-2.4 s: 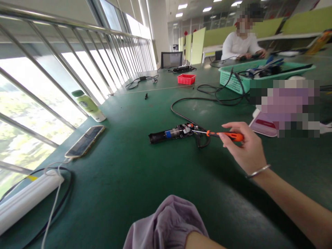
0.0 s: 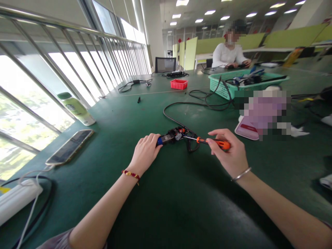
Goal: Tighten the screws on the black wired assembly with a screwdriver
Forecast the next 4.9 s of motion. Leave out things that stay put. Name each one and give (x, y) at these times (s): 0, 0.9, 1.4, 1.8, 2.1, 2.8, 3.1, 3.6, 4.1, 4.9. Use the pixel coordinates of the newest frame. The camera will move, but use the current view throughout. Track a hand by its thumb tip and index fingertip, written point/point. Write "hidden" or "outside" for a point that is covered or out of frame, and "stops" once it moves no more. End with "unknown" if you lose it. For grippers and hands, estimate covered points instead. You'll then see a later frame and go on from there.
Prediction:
orange and black screwdriver: (210, 142) (205, 148) (194, 158) (194, 159) (194, 158) (195, 151) (205, 136) (204, 138) stops
black wired assembly with blue band: (167, 138) (166, 139) (127, 137) (93, 137) (99, 139) (143, 133) (179, 148) (172, 136) stops
left hand: (161, 145)/(160, 138) (164, 145)/(160, 133) (128, 141)/(122, 142) (100, 141)/(83, 144) (103, 146)/(90, 142) (138, 140)/(137, 136) (171, 153)/(174, 146) (146, 134)/(148, 126) (121, 141)/(127, 134) (176, 157)/(179, 157)
right hand: (208, 140)/(209, 137) (198, 152)/(195, 146) (192, 167)/(185, 157) (192, 168)/(185, 158) (192, 167)/(185, 158) (194, 160)/(188, 154) (201, 146)/(197, 137) (199, 145)/(197, 138) (201, 146)/(197, 139) (198, 149)/(196, 139)

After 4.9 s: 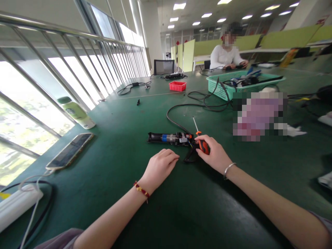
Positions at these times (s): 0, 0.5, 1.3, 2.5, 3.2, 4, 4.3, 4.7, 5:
orange and black screwdriver: (201, 140) (195, 145) (195, 145) (195, 146) (195, 146) (216, 141) (208, 145) stops
left hand: (176, 160)/(179, 159) (175, 140)/(179, 140) (172, 162)/(178, 161) (173, 154)/(177, 153) (180, 143)/(181, 143) (171, 144)/(174, 134) stops
right hand: (197, 150)/(195, 141) (194, 155)/(189, 146) (194, 156)/(189, 148) (195, 156)/(189, 149) (195, 156)/(189, 148) (213, 143)/(217, 141) (206, 146)/(206, 145) stops

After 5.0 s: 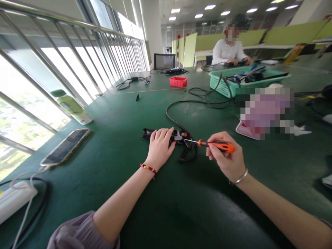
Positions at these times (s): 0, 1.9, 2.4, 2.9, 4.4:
orange and black screwdriver: (211, 145) (212, 144) (211, 141) (211, 140) (212, 137)
right hand: (208, 145)/(210, 144) (208, 145)/(208, 142) (211, 144)/(215, 133) (216, 142)/(214, 131) (216, 141)/(219, 129)

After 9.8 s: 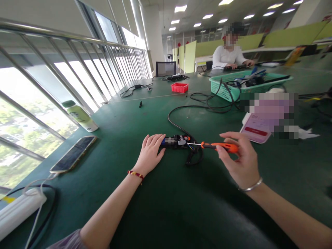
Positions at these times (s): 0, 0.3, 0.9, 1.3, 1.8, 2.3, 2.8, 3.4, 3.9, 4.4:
right hand: (217, 147)/(220, 139) (217, 149)/(222, 137) (217, 148)/(219, 139) (217, 149)/(220, 140) (216, 148)/(218, 142) (215, 147)/(218, 142) (215, 150)/(218, 140) (217, 149)/(226, 133) (216, 150)/(219, 140) (216, 150)/(219, 141)

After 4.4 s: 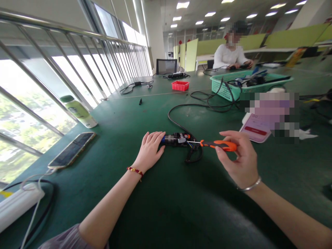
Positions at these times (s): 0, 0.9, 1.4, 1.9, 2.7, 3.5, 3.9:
right hand: (217, 147)/(219, 138) (214, 149)/(211, 146) (214, 150)/(217, 135) (214, 151)/(216, 138) (214, 150)/(218, 136) (213, 150)/(215, 141) (213, 149)/(214, 144)

